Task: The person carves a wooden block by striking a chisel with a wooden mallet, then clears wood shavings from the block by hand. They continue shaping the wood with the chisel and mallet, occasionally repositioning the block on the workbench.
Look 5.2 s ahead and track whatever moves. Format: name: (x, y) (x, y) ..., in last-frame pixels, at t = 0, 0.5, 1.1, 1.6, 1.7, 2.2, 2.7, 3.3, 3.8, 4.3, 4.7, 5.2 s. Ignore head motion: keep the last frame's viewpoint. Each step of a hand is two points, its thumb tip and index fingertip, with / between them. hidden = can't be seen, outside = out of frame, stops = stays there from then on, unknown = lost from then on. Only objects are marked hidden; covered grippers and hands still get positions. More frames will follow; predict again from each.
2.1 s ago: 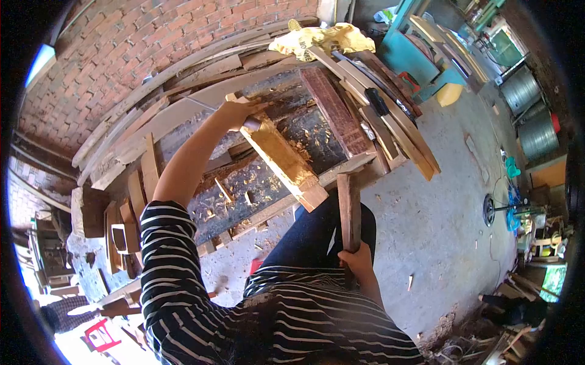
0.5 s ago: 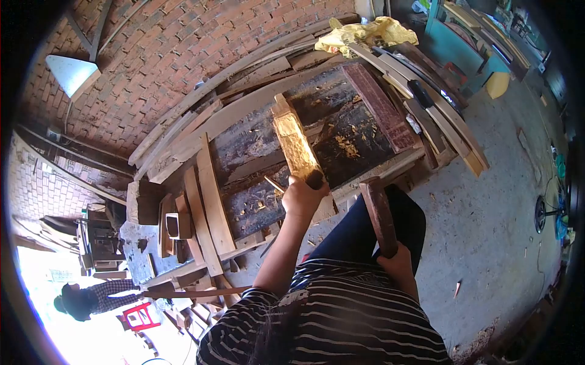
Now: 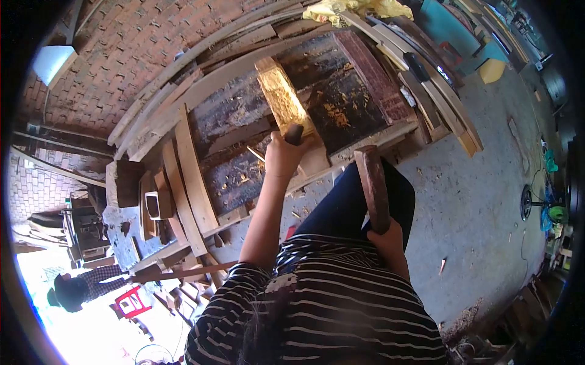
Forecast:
wooden-handled chisel: (286, 144) (307, 168) (329, 165) (334, 165) (333, 162) (331, 165) (329, 177) (318, 170) (304, 163) (320, 182) (324, 178) (318, 174)
wooden mallet: (374, 193) (391, 194) (410, 194) (440, 269) (432, 275) (430, 278) (397, 216) (368, 209) (346, 197) (369, 204) (376, 278) (345, 215)
left hand: (308, 142)/(278, 140) (335, 178)/(339, 161) (359, 177)/(353, 171) (361, 184)/(359, 170) (361, 181)/(356, 167) (358, 177)/(352, 169) (355, 205)/(356, 192) (348, 187)/(345, 176) (332, 183)/(331, 165) (346, 196)/(341, 191) (347, 185)/(342, 183) (343, 189)/(342, 184)
right hand: (370, 233)/(376, 223) (369, 228)/(376, 222) (374, 230)/(381, 222) (380, 234)/(392, 224) (381, 236)/(395, 228) (373, 242)/(382, 229) (367, 242)/(376, 235) (355, 234)/(364, 219) (357, 231)/(365, 223) (360, 236)/(370, 223) (360, 247)/(370, 233) (350, 238)/(361, 225)

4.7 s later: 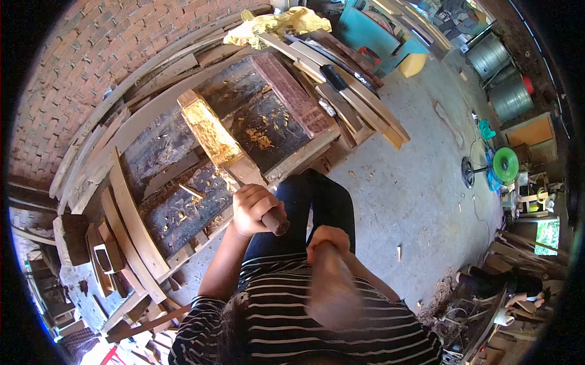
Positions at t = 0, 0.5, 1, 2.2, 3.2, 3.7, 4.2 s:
wooden-handled chisel: (256, 203) (250, 200) (248, 199) (223, 209) (253, 198) (289, 195) (284, 201)
wooden mallet: (333, 283) (286, 232) (289, 227) (252, 209) (289, 224) (354, 207) (343, 206)
left hand: (279, 204)/(274, 204) (277, 209)/(275, 204) (277, 216)/(275, 202) (263, 215)/(259, 176) (216, 113)/(215, 100) (227, 164)/(218, 153) (210, 170)/(209, 160)
right hand: (308, 258)/(313, 243) (296, 253)/(303, 238) (302, 258)/(308, 243) (270, 258)/(265, 235) (278, 260)/(274, 240) (311, 251)/(320, 239) (303, 251)/(312, 241)

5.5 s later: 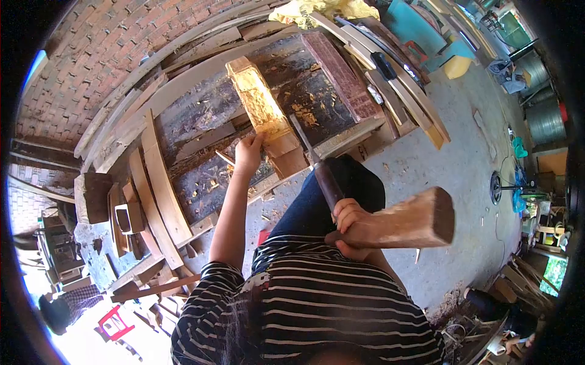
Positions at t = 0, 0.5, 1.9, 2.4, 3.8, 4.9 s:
wooden-handled chisel: (322, 172) (315, 178) (313, 177) (302, 179) (297, 167) (293, 164)
wooden mallet: (398, 225) (380, 205) (372, 195) (404, 181) (426, 273) (355, 199)
left hand: (262, 133)/(261, 144) (283, 141)/(283, 125) (265, 148)/(252, 135) (326, 201)/(329, 185) (318, 186)/(317, 169) (319, 185)/(321, 171)
right hand: (336, 243)/(342, 230) (328, 241)/(337, 231) (326, 242)/(331, 226) (336, 241)/(341, 225) (363, 240)/(365, 232) (347, 236)/(358, 218)

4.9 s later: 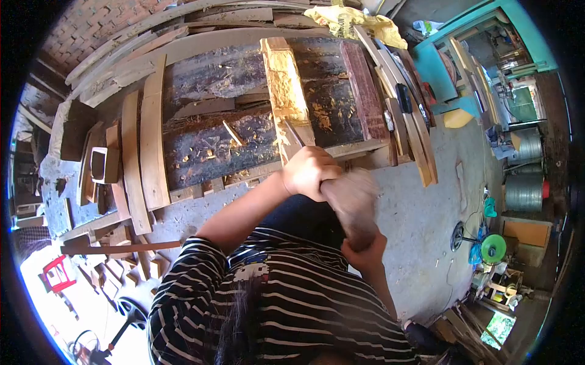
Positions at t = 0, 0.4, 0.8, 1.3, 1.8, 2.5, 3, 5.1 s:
wooden-handled chisel: (310, 160) (324, 171) (331, 160) (318, 156) (324, 163) (329, 171) (319, 158) (351, 155)
wooden mallet: (355, 210) (412, 260) (438, 270) (365, 192) (427, 269) (382, 214) (360, 189) (399, 189)
left hand: (330, 188)/(336, 175) (341, 197)/(346, 180) (348, 182)/(353, 163) (343, 179)/(346, 162) (341, 184)/(342, 169) (345, 195)/(349, 179) (344, 185)/(344, 170) (370, 172)/(372, 158)
right hand: (340, 243)/(352, 228) (352, 247)/(367, 239) (371, 245)/(392, 233) (346, 226)/(355, 212) (358, 240)/(368, 235) (339, 242)/(350, 234) (343, 225)/(353, 212) (363, 226)/(374, 217)

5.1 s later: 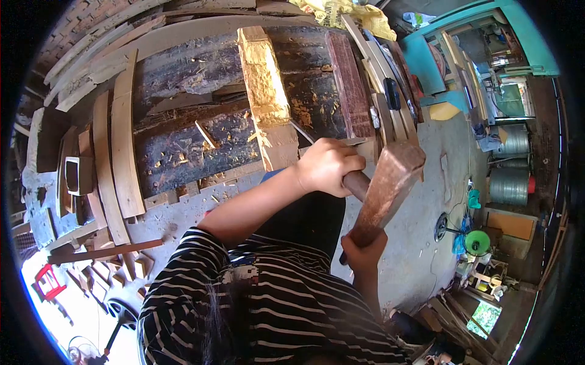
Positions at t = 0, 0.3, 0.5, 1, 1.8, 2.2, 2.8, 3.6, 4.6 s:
wooden-handled chisel: (333, 162) (333, 162) (327, 163) (331, 159) (337, 164) (339, 158) (328, 165) (318, 169) (315, 170)
wooden mallet: (384, 196) (390, 208) (399, 212) (446, 240) (455, 263) (459, 263) (431, 284) (382, 222) (427, 287)
left hand: (354, 181)/(356, 167) (354, 182)/(355, 169) (345, 186)/(348, 172) (355, 176)/(355, 162) (358, 187)/(361, 168) (355, 181)/(364, 163) (346, 190)/(346, 177) (335, 191)/(340, 178) (330, 196)/(338, 178)
right hand: (344, 235)/(357, 225) (345, 237)/(355, 231) (343, 240)/(352, 235) (375, 242)/(396, 233) (380, 256)/(404, 246) (387, 252)/(409, 245) (362, 257)/(378, 255) (330, 247)/(341, 242) (352, 257)/(383, 245)

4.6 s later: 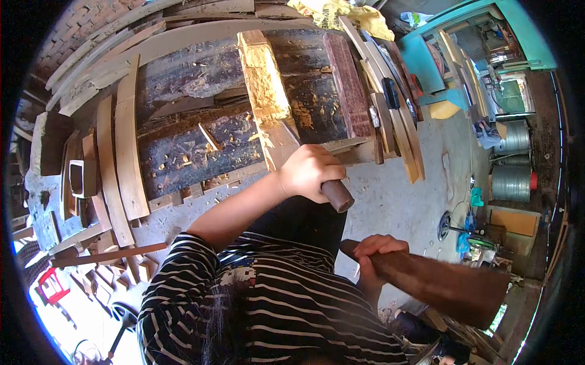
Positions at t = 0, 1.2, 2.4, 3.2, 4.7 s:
wooden-handled chisel: (316, 169) (326, 162) (327, 153) (325, 156) (331, 191)
wooden mallet: (430, 281) (443, 284) (379, 187) (368, 190) (394, 224)
left hand: (331, 194)/(339, 176) (345, 184)/(349, 166) (349, 173)/(352, 157) (348, 176)/(354, 162) (342, 219)/(348, 210)
right hand: (354, 253)/(384, 241) (373, 253)/(399, 246) (345, 231)/(353, 221) (339, 229)/(350, 221) (347, 247)/(359, 244)

